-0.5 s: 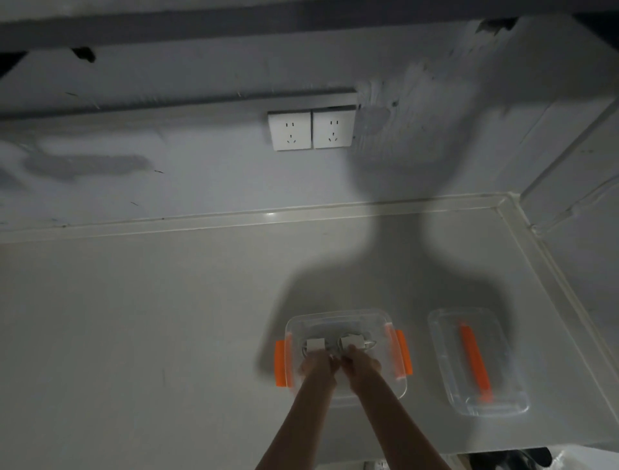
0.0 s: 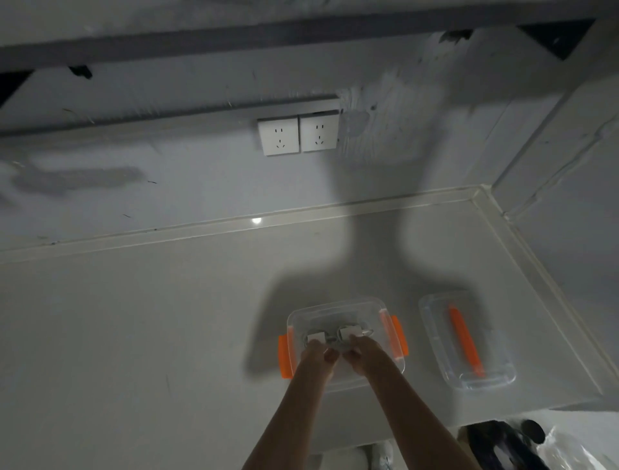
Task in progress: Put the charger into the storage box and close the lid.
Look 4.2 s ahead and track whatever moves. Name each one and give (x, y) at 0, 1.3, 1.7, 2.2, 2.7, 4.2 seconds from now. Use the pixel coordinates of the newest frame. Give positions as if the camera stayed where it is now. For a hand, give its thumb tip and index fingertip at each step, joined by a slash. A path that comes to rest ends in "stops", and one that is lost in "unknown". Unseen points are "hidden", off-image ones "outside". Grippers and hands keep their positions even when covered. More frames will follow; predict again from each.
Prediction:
clear lid with orange handle: (466, 340) (468, 341) (396, 256) (328, 224) (353, 193) (344, 341)
left hand: (323, 345)/(322, 336) (452, 304)/(435, 294) (348, 243)/(345, 239) (253, 225)/(244, 203) (257, 194)/(222, 157) (294, 348)/(280, 330)
right hand: (346, 341)/(346, 343) (496, 384)/(494, 380) (433, 269)/(434, 251) (396, 214)/(409, 186) (444, 177)/(454, 140) (388, 334)/(389, 310)

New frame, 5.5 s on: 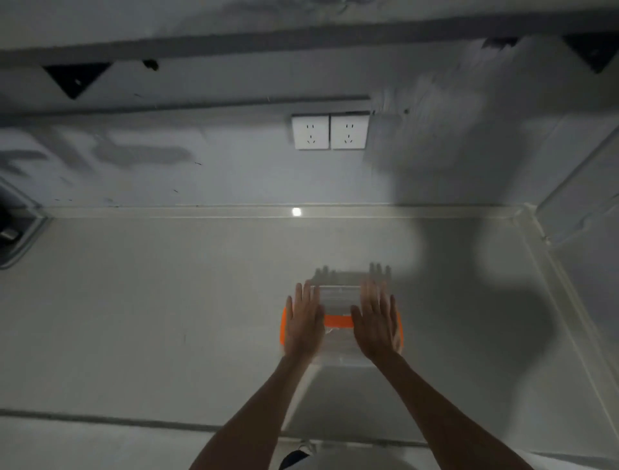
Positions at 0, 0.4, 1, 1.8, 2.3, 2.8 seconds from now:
clear lid with orange handle: (339, 323) (340, 322) (342, 322) (342, 323) (341, 323) (340, 310)
left hand: (321, 307)/(314, 288) (308, 319)/(295, 314) (298, 320)/(295, 309) (297, 322)/(295, 310) (301, 320)/(296, 316) (339, 348)/(326, 301)
right hand: (356, 306)/(367, 289) (370, 328)/(412, 323) (373, 325)/(401, 317) (378, 323)/(387, 317) (377, 321)/(384, 315) (346, 355)/(351, 319)

